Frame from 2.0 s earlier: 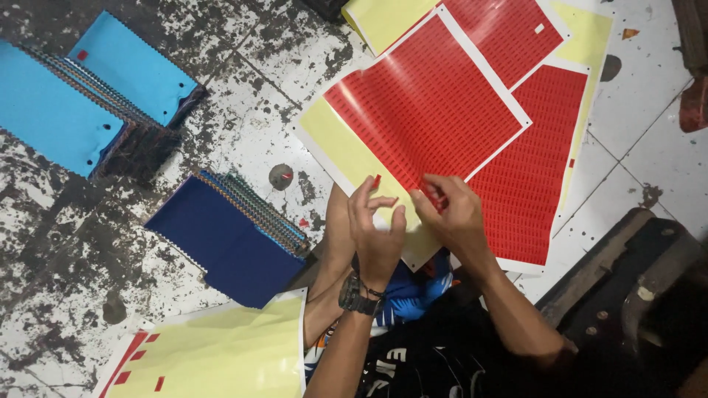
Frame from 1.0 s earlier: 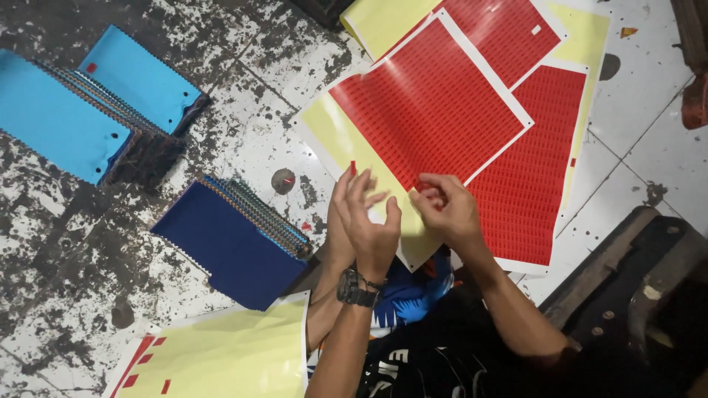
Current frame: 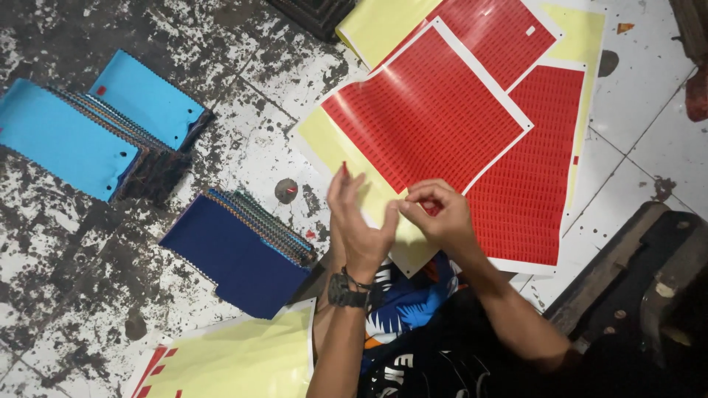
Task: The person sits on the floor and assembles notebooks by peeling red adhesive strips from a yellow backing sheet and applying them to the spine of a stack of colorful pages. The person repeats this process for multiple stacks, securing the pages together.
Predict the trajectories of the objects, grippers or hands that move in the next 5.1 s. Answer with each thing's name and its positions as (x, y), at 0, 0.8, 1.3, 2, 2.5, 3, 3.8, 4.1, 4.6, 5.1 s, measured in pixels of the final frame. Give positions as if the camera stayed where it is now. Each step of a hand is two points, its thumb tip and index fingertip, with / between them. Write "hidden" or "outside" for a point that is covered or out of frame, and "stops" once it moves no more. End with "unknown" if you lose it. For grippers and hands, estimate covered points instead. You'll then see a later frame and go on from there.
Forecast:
small red sticker: hidden hidden hidden (334, 175) (200, 250) (185, 269) (184, 233) (188, 227) hidden hidden
small red sticker: hidden hidden hidden (317, 163) (171, 241) (160, 259) hidden hidden hidden (149, 259)
small red sticker: (344, 167) hidden hidden (294, 163) hidden hidden hidden hidden hidden hidden
left hand: (397, 200)/(366, 175) (385, 199)/(364, 149) (387, 200)/(363, 154) (286, 199)/(285, 176) (162, 265)/(198, 242) (148, 282)/(185, 258) (193, 256)/(188, 250) (195, 252)/(189, 247) (197, 256)/(185, 242) (172, 267)/(130, 257)
right hand: (399, 206)/(407, 198) (398, 196)/(409, 180) (402, 198)/(410, 186) (336, 260)/(343, 246) (217, 245)/(207, 238) (194, 265)/(195, 262) (191, 233)/(195, 226) (196, 227)/(201, 221) (203, 217)/(183, 210) (191, 231)/(200, 227)

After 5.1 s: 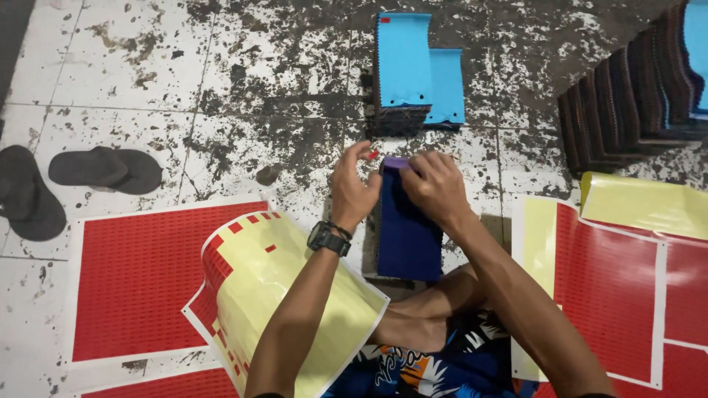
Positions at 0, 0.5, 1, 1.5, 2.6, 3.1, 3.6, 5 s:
small red sticker: (373, 155) (388, 171) (392, 175) (391, 167) hidden hidden hidden hidden
left hand: (372, 173)/(369, 142) (377, 183)/(388, 159) (384, 183)/(392, 157) (385, 181)/(384, 173) (363, 177)/(362, 144) (373, 180)/(383, 145) (384, 181)/(382, 178) (366, 162)/(367, 140)
right hand: (401, 168)/(406, 173) (400, 183)/(400, 175) (400, 180)/(400, 180) (397, 171)/(396, 171) (406, 169)/(412, 176) (396, 187)/(394, 183) (395, 175)/(392, 172) (398, 178)/(396, 172)

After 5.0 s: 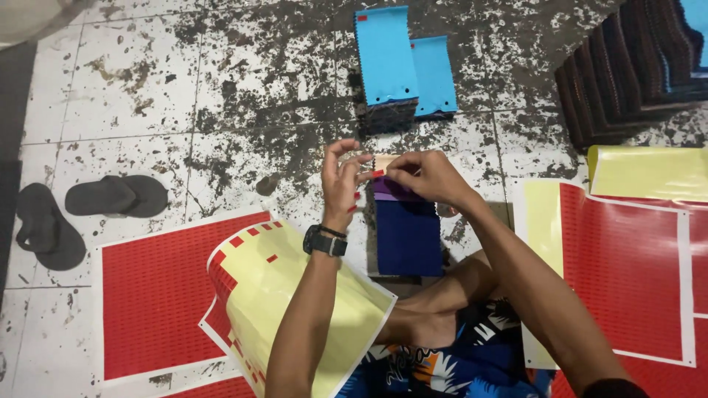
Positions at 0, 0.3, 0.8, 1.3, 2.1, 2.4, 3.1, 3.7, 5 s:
small red sticker: (357, 196) hidden hidden hidden hidden (378, 194) (384, 165) hidden hidden
small red sticker: (352, 209) (359, 210) hidden hidden hidden hidden hidden hidden (380, 195)
left hand: (356, 163)/(354, 141) (362, 165)/(362, 143) (374, 177)/(376, 170) (374, 181)/(375, 172) (365, 170)/(362, 154) (374, 148)/(378, 135) (381, 179)/(380, 177) (379, 179)/(381, 166) (359, 146)/(365, 144)
right hand: (389, 176)/(387, 170) (389, 180)/(388, 174) (394, 168)/(392, 167) (391, 167)/(395, 167) (395, 160)/(402, 168) (385, 195)/(380, 188) (389, 168)/(388, 168) (389, 167)/(394, 169) (387, 197)/(387, 198)

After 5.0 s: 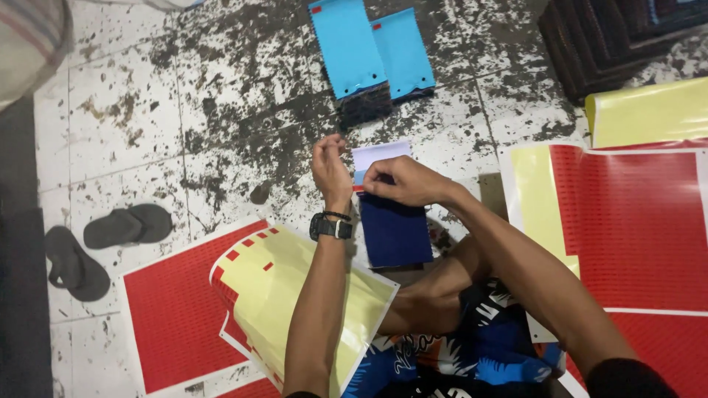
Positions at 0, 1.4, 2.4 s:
small red sticker: (358, 188) (358, 156) hidden
left hand: (333, 141)/(339, 137) (359, 172)/(359, 156) (341, 155)/(367, 158)
right hand: (365, 189)/(366, 189) (378, 153)/(379, 147) (394, 201)/(371, 152)

